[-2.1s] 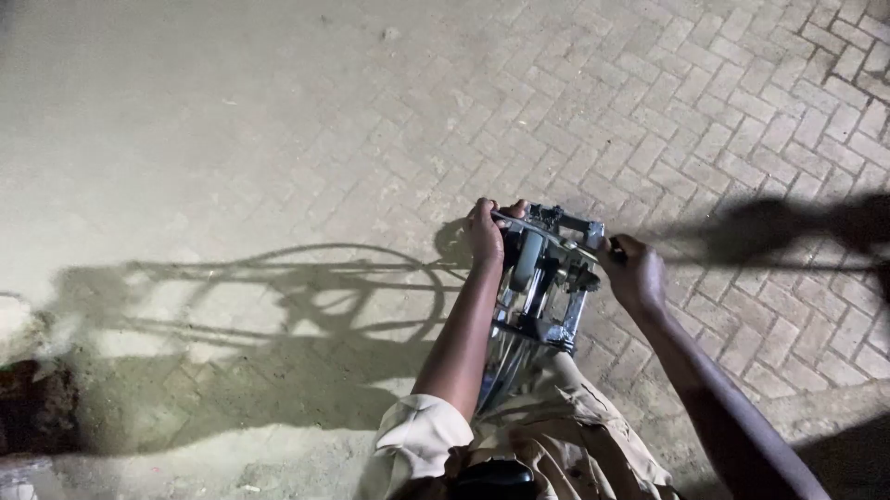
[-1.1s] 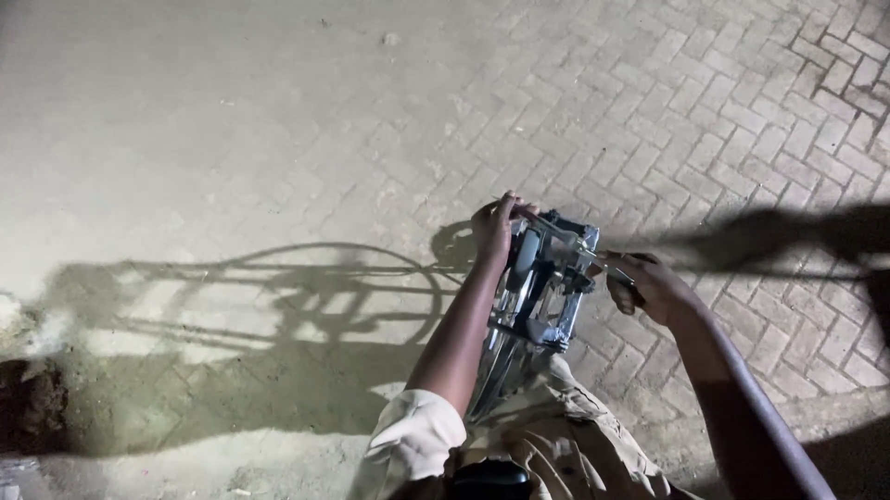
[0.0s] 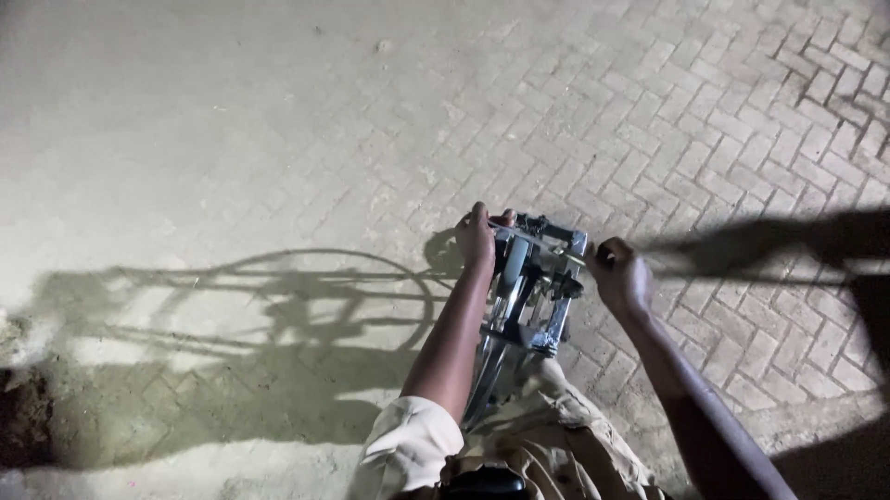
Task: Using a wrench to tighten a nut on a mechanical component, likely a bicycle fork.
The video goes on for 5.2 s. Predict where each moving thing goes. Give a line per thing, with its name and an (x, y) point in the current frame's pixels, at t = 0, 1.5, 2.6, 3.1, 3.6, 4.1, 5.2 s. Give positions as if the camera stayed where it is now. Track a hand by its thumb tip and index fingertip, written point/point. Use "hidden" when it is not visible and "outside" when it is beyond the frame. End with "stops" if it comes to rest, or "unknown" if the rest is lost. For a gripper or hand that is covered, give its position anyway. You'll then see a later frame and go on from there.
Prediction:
left hand: (483, 202)/(490, 216) (492, 191)/(507, 204) (489, 204)/(493, 214) (488, 204)/(498, 216) (483, 204)/(488, 214) (489, 198)/(501, 209) (492, 203)/(497, 214)
right hand: (587, 248)/(600, 258) (600, 260)/(572, 280) (589, 250)/(601, 251) (604, 253)/(616, 255) (573, 243)/(581, 245) (604, 257)/(573, 279) (592, 247)/(598, 253)

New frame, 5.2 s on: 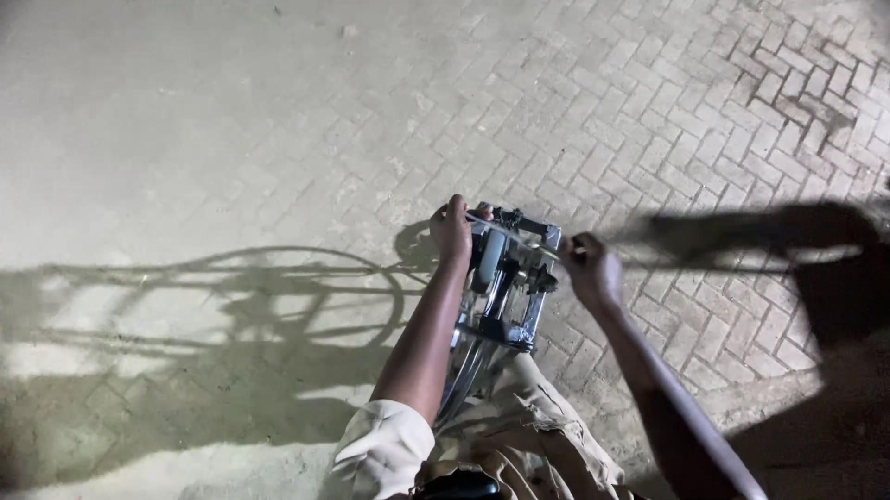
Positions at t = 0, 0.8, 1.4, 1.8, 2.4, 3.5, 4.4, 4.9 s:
metal knife with riveted handle: (521, 240) (523, 243) (519, 239) (505, 230) (531, 237) (509, 230) (500, 230) (529, 233)
right hand: (561, 241)/(567, 247) (566, 246)/(574, 253) (567, 243)/(575, 252) (546, 237)/(556, 245) (574, 246)/(545, 271) (552, 235)/(565, 242) (538, 233)/(547, 238) (573, 239)/(549, 261)

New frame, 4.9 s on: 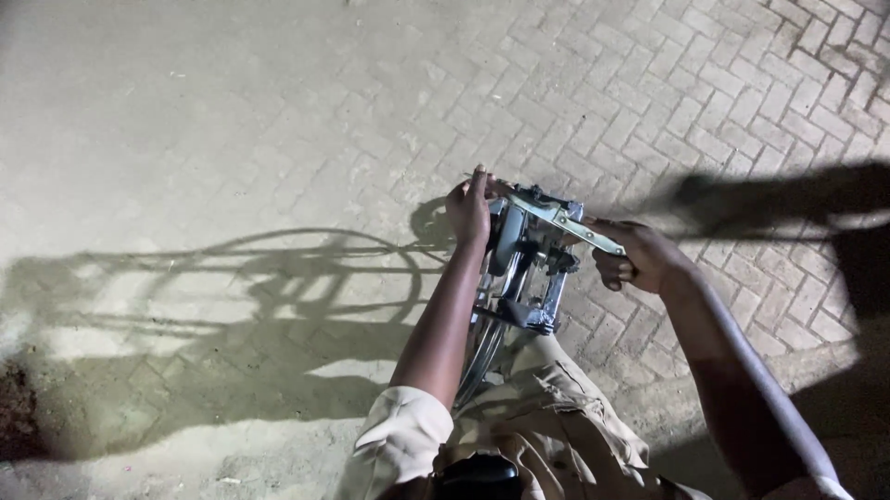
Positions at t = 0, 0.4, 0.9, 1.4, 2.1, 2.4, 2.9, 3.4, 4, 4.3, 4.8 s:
metal knife with riveted handle: (548, 215) (546, 216) (547, 224) (518, 210) (546, 212) (542, 214) (558, 225) (530, 211) (553, 208) (551, 211) (547, 217)
right hand: (595, 222)/(569, 245) (586, 213)/(589, 241) (592, 229)/(608, 228) (561, 210)/(573, 214) (592, 222)/(572, 240) (580, 214)/(579, 227) (609, 227)/(623, 238) (580, 216)/(594, 221) (609, 204)/(583, 238) (598, 220)/(574, 245) (589, 216)/(604, 222)

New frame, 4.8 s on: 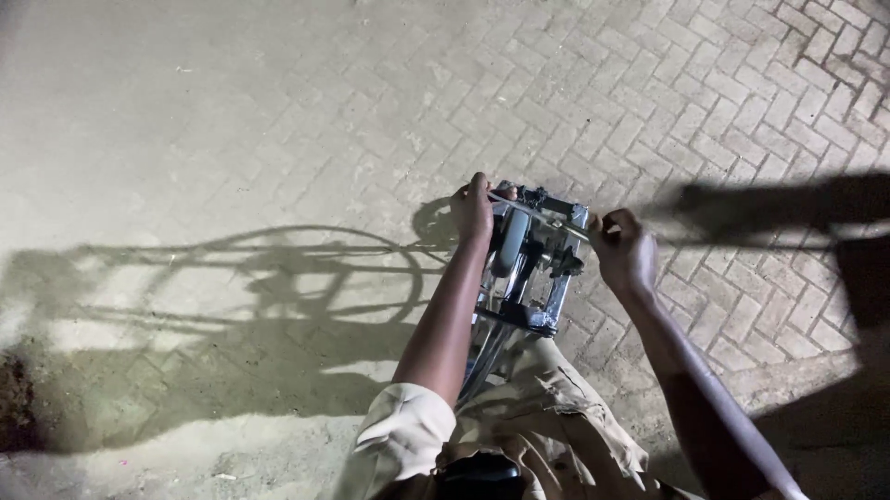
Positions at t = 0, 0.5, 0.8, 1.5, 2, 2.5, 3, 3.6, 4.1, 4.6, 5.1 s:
metal knife with riveted handle: (548, 221) (552, 219) (525, 216) (564, 225) (561, 225) (580, 232) (583, 229) (578, 228) (578, 228) (571, 222) (582, 228)
left hand: (484, 175)/(491, 187) (481, 171)/(487, 183) (477, 182)/(483, 193) (478, 177)/(487, 186) (483, 171)/(487, 183) (515, 179)/(509, 195) (509, 175)/(504, 191) (508, 176)/(509, 188) (502, 175)/(500, 191) (498, 175)/(498, 189) (510, 179)/(511, 191)
right hand: (590, 221)/(605, 227) (593, 222)/(608, 230) (571, 222)/(582, 222) (608, 241)/(593, 264) (600, 228)/(609, 257) (633, 235)/(648, 245) (629, 231)/(642, 241) (630, 232)/(642, 242) (625, 228)/(637, 239) (618, 222)/(629, 231) (630, 228)/(640, 242)

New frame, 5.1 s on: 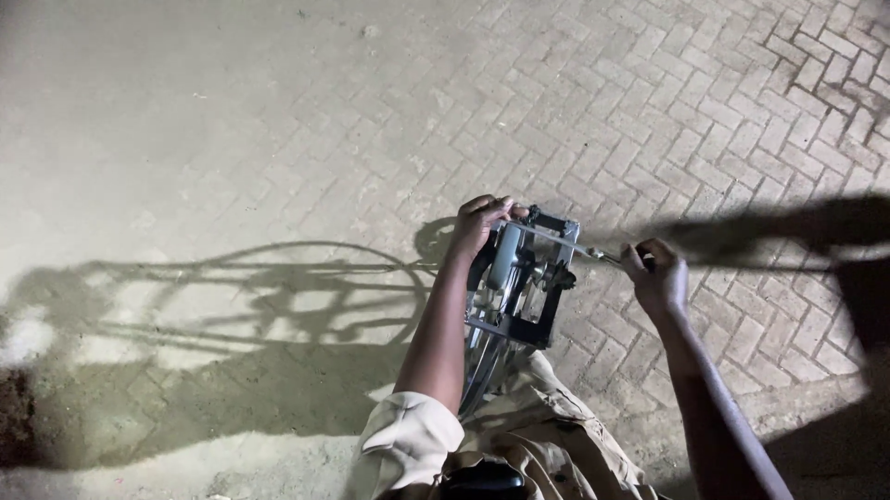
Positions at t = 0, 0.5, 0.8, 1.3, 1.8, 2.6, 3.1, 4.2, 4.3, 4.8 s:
metal knife with riveted handle: (576, 246) (602, 254) (608, 259) (581, 259) (565, 247) (569, 247) (602, 256) (581, 250) stops
left hand: (506, 199)/(508, 210) (528, 213)/(538, 213) (534, 213)/(546, 216) (518, 185)/(530, 202) (490, 188)/(494, 209) (494, 193)/(493, 209) (529, 207)/(539, 210) (516, 191)/(518, 208) (513, 190)/(513, 207) (517, 201)/(514, 218)
right hand: (623, 247)/(633, 260) (650, 248)/(666, 255) (661, 254)/(666, 266) (642, 272)/(607, 311) (604, 250)/(609, 263) (614, 251)/(622, 262) (652, 261)/(657, 266) (627, 269)/(614, 284) (623, 264)/(621, 279) (636, 256)/(653, 268)

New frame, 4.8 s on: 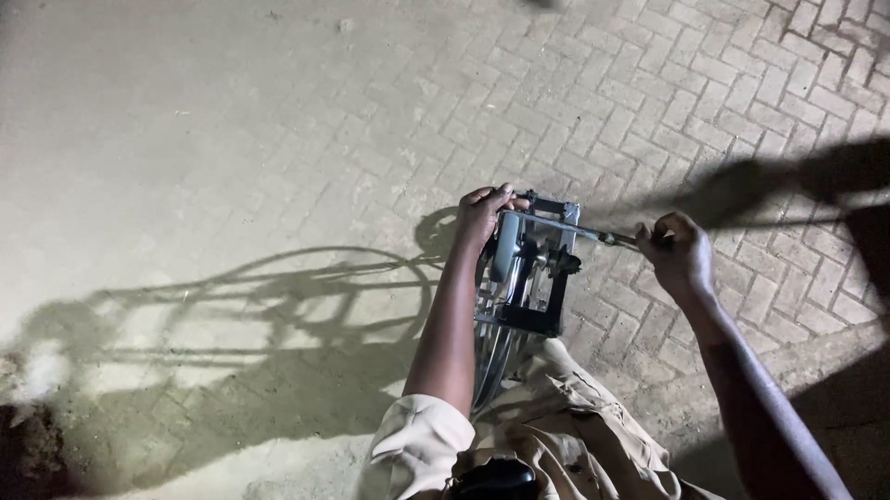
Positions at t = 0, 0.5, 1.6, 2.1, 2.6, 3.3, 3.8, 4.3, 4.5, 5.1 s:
metal knife with riveted handle: (587, 232) (565, 227) (561, 232) (563, 235) (566, 234) (563, 234) (539, 224) (558, 220) (561, 222) (564, 232)
left hand: (510, 187)/(509, 205) (478, 184)/(484, 201) (477, 188)/(486, 196) (484, 185)/(487, 197) (483, 187)/(487, 201) (485, 188)/(486, 201) (464, 189)/(471, 202) (462, 173)/(494, 180) (471, 179)/(492, 185) (486, 183)/(494, 197)
right hand: (638, 230)/(656, 241) (607, 224)/(626, 230) (601, 239)/(596, 245) (615, 235)/(625, 244) (620, 234)/(629, 239) (614, 233)/(621, 238) (586, 225)/(598, 234) (607, 222)/(579, 254) (607, 230)/(584, 249) (618, 230)/(636, 241)

